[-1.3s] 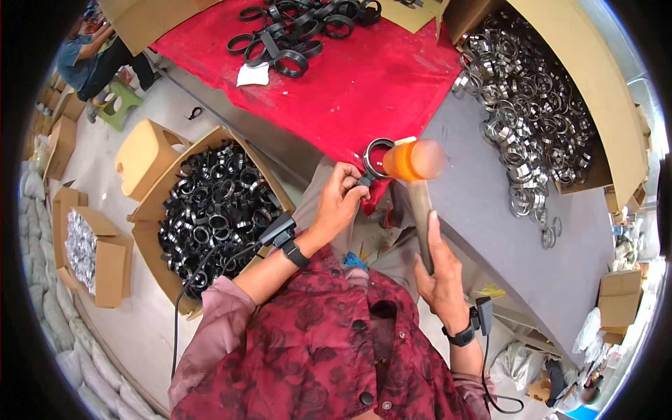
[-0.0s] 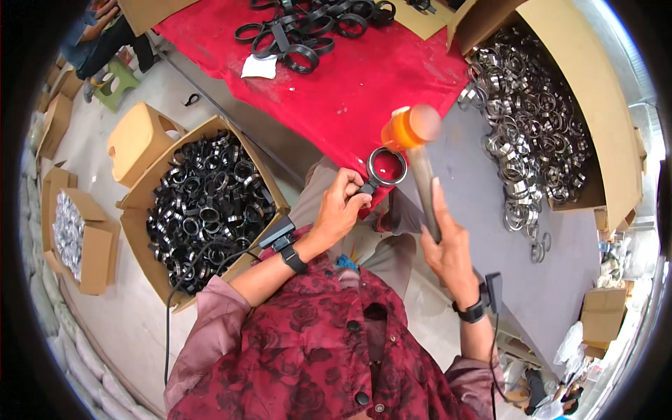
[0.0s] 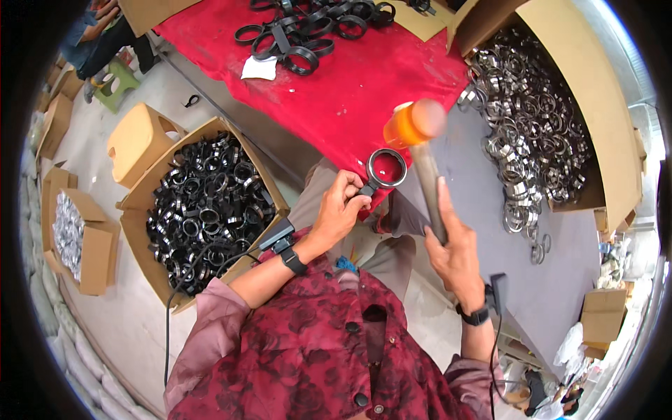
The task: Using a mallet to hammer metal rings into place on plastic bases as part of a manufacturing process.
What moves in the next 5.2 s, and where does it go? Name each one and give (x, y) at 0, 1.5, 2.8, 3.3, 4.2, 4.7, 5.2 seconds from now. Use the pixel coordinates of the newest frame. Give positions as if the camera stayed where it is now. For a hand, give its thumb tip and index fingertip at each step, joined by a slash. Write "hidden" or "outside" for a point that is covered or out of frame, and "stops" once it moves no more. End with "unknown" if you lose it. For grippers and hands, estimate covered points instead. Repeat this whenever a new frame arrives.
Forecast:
orange-headed mallet: (422, 152) (420, 163) (444, 116) (491, 147) (420, 202) (443, 191) (440, 113)
black plastic base with fitted metal ring: (386, 168) (385, 168) (377, 171) (375, 169) (369, 161) (373, 160) (374, 165)
left hand: (364, 194)/(359, 185) (360, 194)/(357, 181) (345, 177)/(344, 172) (341, 175)/(343, 166) (360, 197)/(351, 183) (359, 193)/(354, 181) (343, 181)/(346, 172)
right hand: (440, 227)/(460, 177) (432, 238)/(453, 191) (458, 209)/(469, 150) (461, 231)/(487, 187) (397, 262)/(427, 229) (424, 256)/(451, 224) (458, 203)/(465, 148)

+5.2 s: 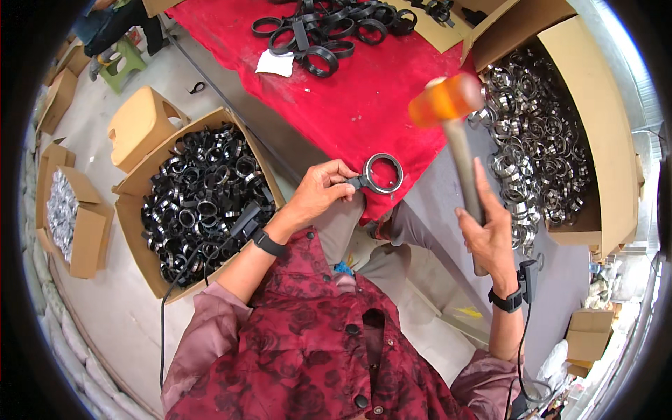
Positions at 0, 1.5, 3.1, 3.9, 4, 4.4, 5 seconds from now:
orange-headed mallet: (455, 130) (475, 189) (482, 193) stops
black plastic base with fitted metal ring: (383, 174) (380, 170) (147, 220) hidden hidden hidden hidden
left hand: (351, 187)/(354, 178) (352, 187)/(349, 190) (153, 223)/(155, 222) (240, 196)/(226, 174) (236, 198)/(225, 179) (219, 202)/(218, 187) (197, 199)/(183, 182)
right hand: (463, 220)/(475, 167) (465, 247)/(480, 215) (439, 208)/(438, 192) (443, 213)/(441, 198) stops

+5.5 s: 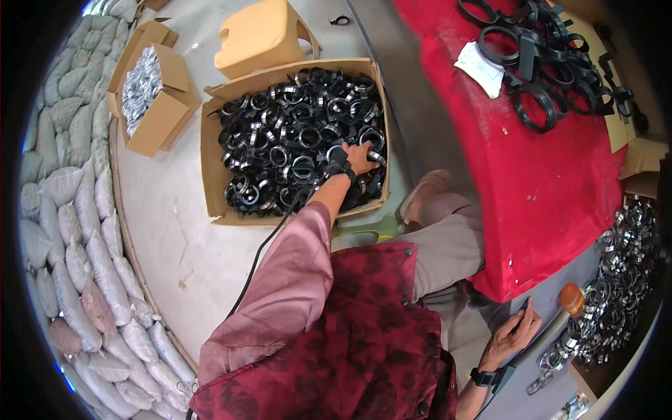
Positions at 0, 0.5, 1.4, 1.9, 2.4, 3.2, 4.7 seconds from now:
left hand: (378, 166)/(369, 147) (348, 175)/(358, 169) (329, 196)/(343, 159) (332, 181)/(332, 179) (320, 183)/(322, 183) (228, 141)/(224, 140) (469, 267)/(473, 259)
right hand: (524, 315)/(532, 300) (524, 311)/(533, 296) (523, 312)/(532, 297) (526, 314)/(534, 298) (526, 314)/(534, 298) (512, 309)/(524, 293) (533, 356)/(537, 355)

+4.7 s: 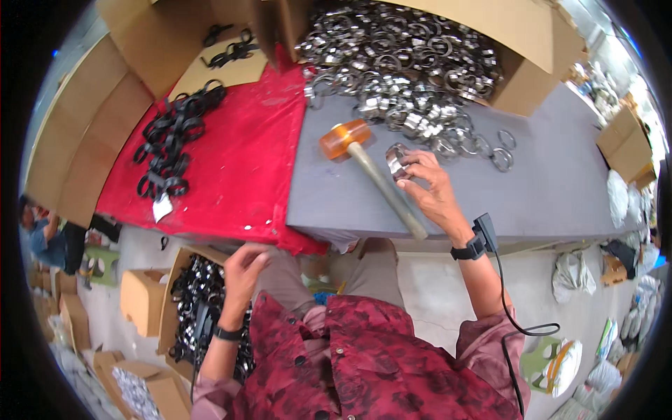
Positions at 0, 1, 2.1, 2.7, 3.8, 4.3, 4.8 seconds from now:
black plastic ring base: (175, 187) (175, 187) (175, 187) (175, 187) (175, 187) (185, 173) (233, 185)
shiny metal ring: (396, 162) (312, 213) (300, 242) (316, 256) (336, 218) stops
shiny metal ring: (401, 159) (345, 227) (401, 151) stops
left hand: (265, 255)/(266, 248) (303, 224)/(304, 221) (294, 259)/(291, 256) (293, 258)/(285, 239) (217, 215)/(210, 207) (183, 178)/(172, 177) (218, 179)/(228, 194)
right hand: (401, 186)/(402, 179) (336, 234)/(332, 214) (336, 236)/(332, 206) (320, 279)/(314, 230) (329, 237)/(334, 195) stops

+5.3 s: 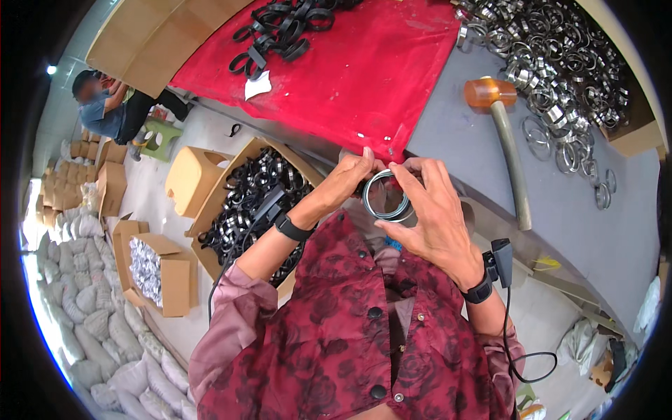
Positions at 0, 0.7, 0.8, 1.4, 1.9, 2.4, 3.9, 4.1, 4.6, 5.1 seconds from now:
black plastic ring base: (382, 191) (375, 209) (374, 209) (373, 211) (376, 211) (374, 206) (390, 174) (392, 173) (392, 188) (393, 201)
shiny metal ring: (386, 195) (377, 212) (377, 212) (376, 210) (378, 210) (375, 205) (390, 173) (393, 172) (395, 187) (396, 199)
left hand: (367, 147)/(388, 176) (353, 156)/(381, 183) (353, 156)/(381, 183) (373, 181)/(379, 195) (376, 189)/(382, 195) (373, 190)/(375, 194) (380, 187)/(384, 163) (383, 186)/(387, 163) (381, 205)/(379, 173) (381, 215)/(380, 184)
right hand: (389, 223)/(398, 165) (377, 237)/(382, 181) (378, 237)/(382, 181) (380, 235)/(378, 182) (382, 233)/(378, 182) (382, 232)/(373, 176) (398, 190)/(400, 158) (399, 189)/(403, 157) (412, 185)/(419, 174) (412, 197)/(422, 188)

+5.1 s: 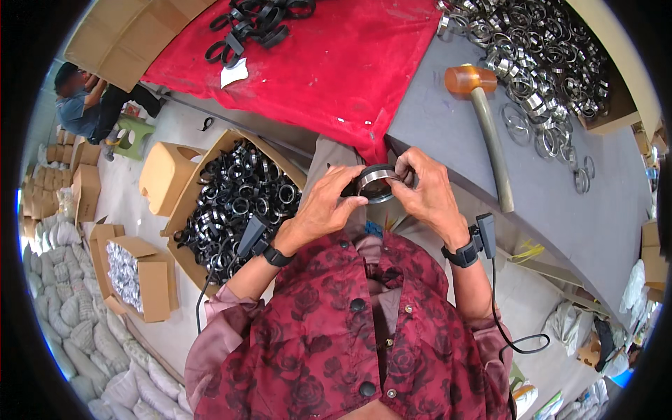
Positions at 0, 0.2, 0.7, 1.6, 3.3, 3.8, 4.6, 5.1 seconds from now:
orange-headed mallet: (480, 100) (480, 100) (480, 100) (480, 100) (459, 88) (388, 130) (412, 119) (366, 100)
black plastic ring base: (377, 184) (377, 185) (376, 182) (368, 161) (363, 114) stops
shiny metal ring: (378, 183) (378, 185) (376, 182) (368, 160) (362, 113) stops
left hand: (364, 200)/(362, 168) (363, 201)/(362, 169) (365, 195)/(366, 168) (360, 176)/(352, 136) (350, 147)/(343, 135) (355, 145)/(347, 136) stops
right hand: (395, 181)/(405, 171) (396, 181)/(405, 172) (388, 174)/(398, 162) (371, 180)/(388, 135) (464, 168)/(470, 128) (427, 210)/(414, 154) (429, 200)/(435, 150) (413, 183)/(398, 130)

